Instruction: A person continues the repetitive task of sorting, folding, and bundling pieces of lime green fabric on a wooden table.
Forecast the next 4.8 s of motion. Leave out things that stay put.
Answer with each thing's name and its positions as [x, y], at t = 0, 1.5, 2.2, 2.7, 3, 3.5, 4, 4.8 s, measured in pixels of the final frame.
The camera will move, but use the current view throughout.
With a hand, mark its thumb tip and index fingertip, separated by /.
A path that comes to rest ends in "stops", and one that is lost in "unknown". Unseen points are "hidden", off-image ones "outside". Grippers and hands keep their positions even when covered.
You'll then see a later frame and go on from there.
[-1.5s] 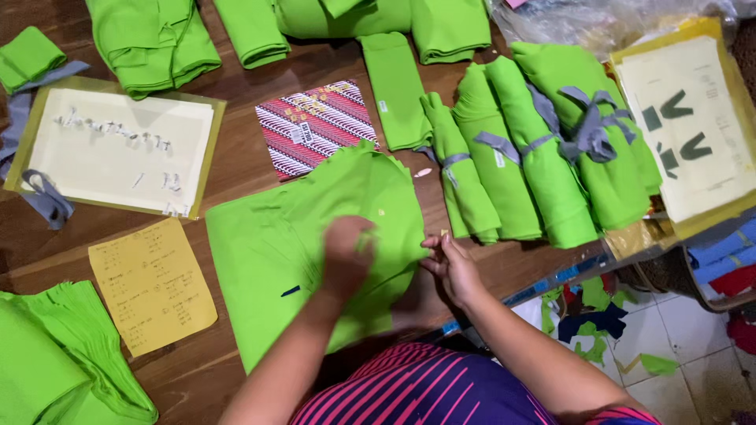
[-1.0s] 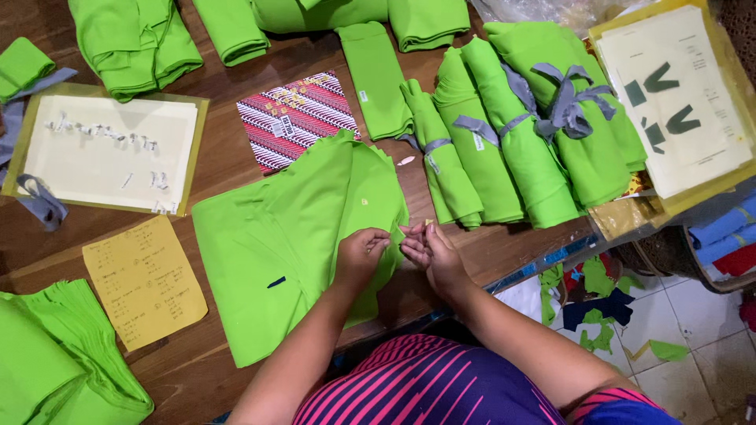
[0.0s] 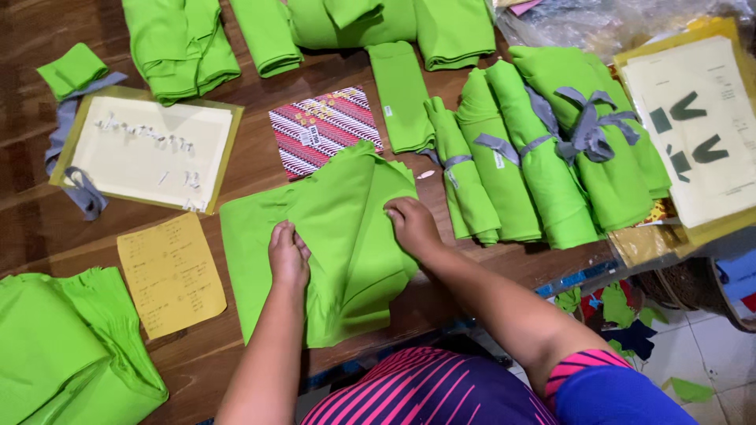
green fabric stack with dark mark: [321, 242] [334, 253] [331, 252] [324, 244] stops
tiny yellow sticker: hidden hidden hidden [453, 234] [456, 232] [452, 233] [435, 233] [380, 222]
left hand: [292, 232]/[295, 229] [310, 237]/[306, 231] [309, 235]/[305, 232] [310, 230]/[299, 217] [415, 276]/[411, 248] [411, 255]/[412, 252] [366, 225]/[367, 223] [281, 230]/[267, 223]
right hand: [388, 214]/[384, 210] [366, 101]/[359, 93] [379, 85]/[376, 86] [457, 241]/[434, 253] [459, 241]/[434, 247] [456, 241]/[429, 247] [441, 239]/[424, 238] [396, 239]/[394, 239]

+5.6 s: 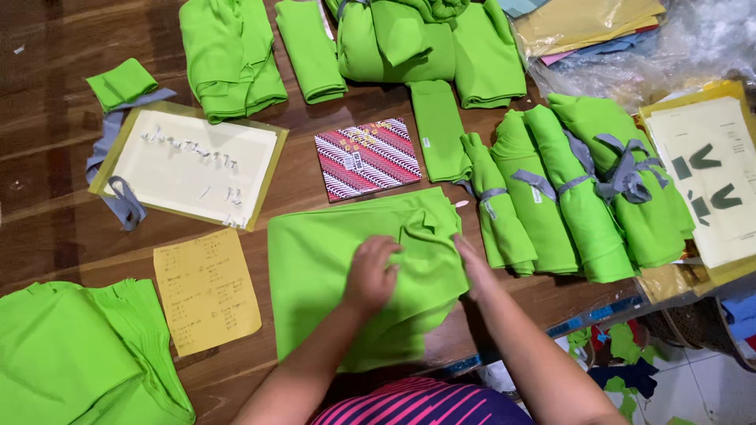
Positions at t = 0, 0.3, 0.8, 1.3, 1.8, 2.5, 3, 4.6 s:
green fabric stack with dark mark: [364, 277] [360, 278] [362, 276] [360, 278] [366, 271] [368, 294] [374, 194] [400, 276]
left hand: [394, 270]/[400, 254] [384, 277]/[380, 259] [389, 284]/[380, 245] [398, 312]/[400, 253] [375, 234]/[374, 206] [369, 254]/[355, 251] [316, 267]/[302, 209] [175, 237]/[178, 238]
right hand: [468, 241]/[464, 240] [418, 257]/[416, 239] [446, 222]/[440, 209] [451, 254]/[459, 258] [416, 291]/[406, 289] [380, 330]/[404, 313] [419, 287]/[425, 230] [433, 273]/[445, 245]

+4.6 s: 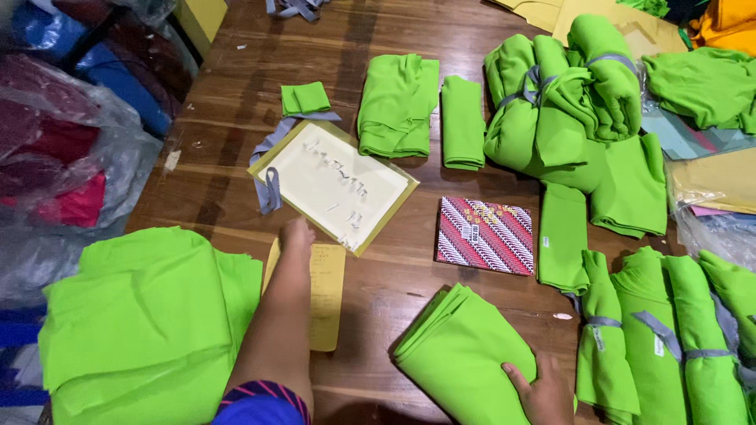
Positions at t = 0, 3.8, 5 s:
green fabric stack with dark mark: [470, 358] [401, 83] [402, 85]
left hand: [293, 233]/[294, 235] [304, 330]/[317, 325] [220, 370]/[204, 334]
right hand: [508, 372]/[528, 349] [417, 90]/[456, 101] [218, 303]/[231, 309]

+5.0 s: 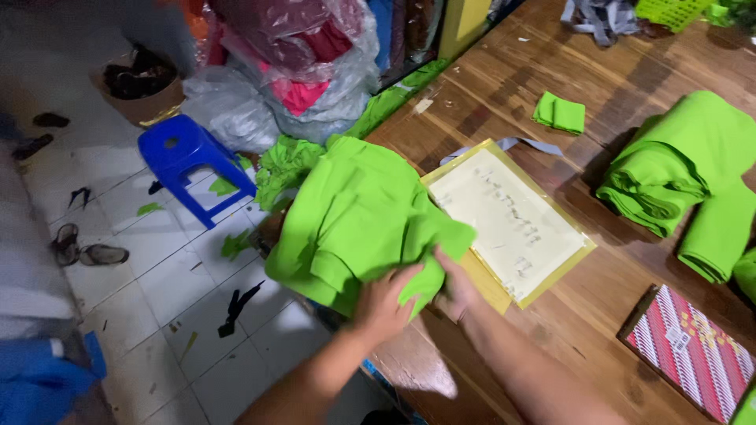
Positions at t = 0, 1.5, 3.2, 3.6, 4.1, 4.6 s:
large stack of green fabric panels: [348, 218] [348, 218] [461, 420] outside outside outside
small folded green fabric stack: [425, 248] [655, 65] [575, 137] stops
left hand: [416, 303]/[425, 269] [356, 222]/[329, 198] outside outside outside outside
right hand: [439, 250]/[424, 257] [662, 71]/[645, 70] outside/[541, 407] outside outside outside

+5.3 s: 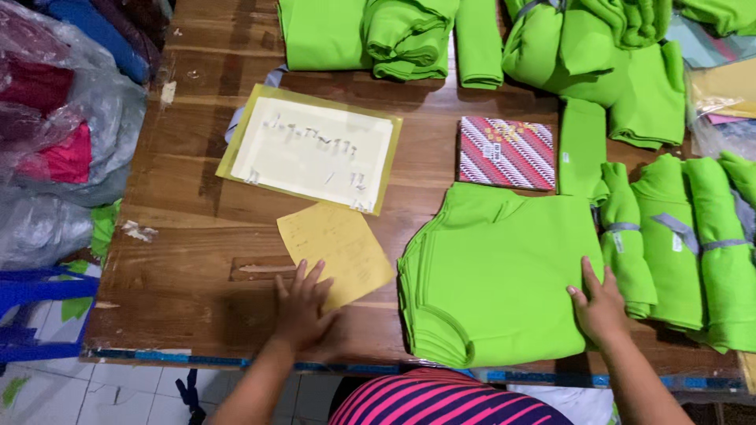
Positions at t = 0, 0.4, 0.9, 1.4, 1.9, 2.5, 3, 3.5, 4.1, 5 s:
yellow handwritten paper: [335, 254] [296, 260] [289, 246] [286, 241] [285, 245] [279, 247] [279, 247] [285, 245] [293, 226] [294, 219]
white label sheet in yellow sleeve: [311, 148] [311, 148] [311, 148] [311, 148] [311, 148] [313, 150] [322, 136] [327, 128] stops
left hand: [343, 315]/[332, 287] [268, 299]/[277, 278] [336, 287]/[329, 251] [332, 287]/[327, 251] [337, 292]/[337, 255] [356, 218]/[316, 191] [369, 196]/[327, 177] [344, 234]/[311, 211] [348, 218]/[317, 200] [371, 233]/[357, 208]
right hand: [572, 294]/[584, 265] [575, 291]/[587, 263] [554, 303]/[571, 279] [553, 297]/[570, 275] [550, 288]/[566, 264] [553, 289]/[569, 265] [554, 288]/[571, 263] [554, 289]/[571, 263] [543, 287]/[562, 265] [531, 289]/[550, 267]

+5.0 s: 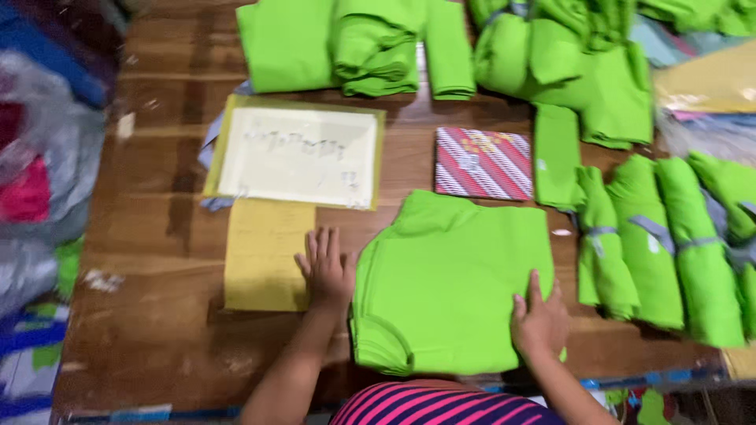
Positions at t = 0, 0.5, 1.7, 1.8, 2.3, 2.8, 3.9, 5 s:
large stack of green fabric panels: [455, 283] [467, 286] [475, 294] [474, 298] [472, 289] [465, 286] stops
left hand: [353, 261]/[336, 236] [370, 297]/[363, 270] [406, 301]/[373, 291] [427, 293]/[390, 291] [448, 312]/[431, 288] [443, 306]/[431, 289] [373, 292]/[350, 284] [399, 255]/[385, 248]
right hand: [518, 302]/[534, 278] [468, 333]/[473, 300] [479, 338]/[461, 326] [480, 338]/[462, 326] [453, 295]/[454, 275] [448, 308]/[448, 294] [481, 363]/[487, 366] [505, 163]/[504, 155]

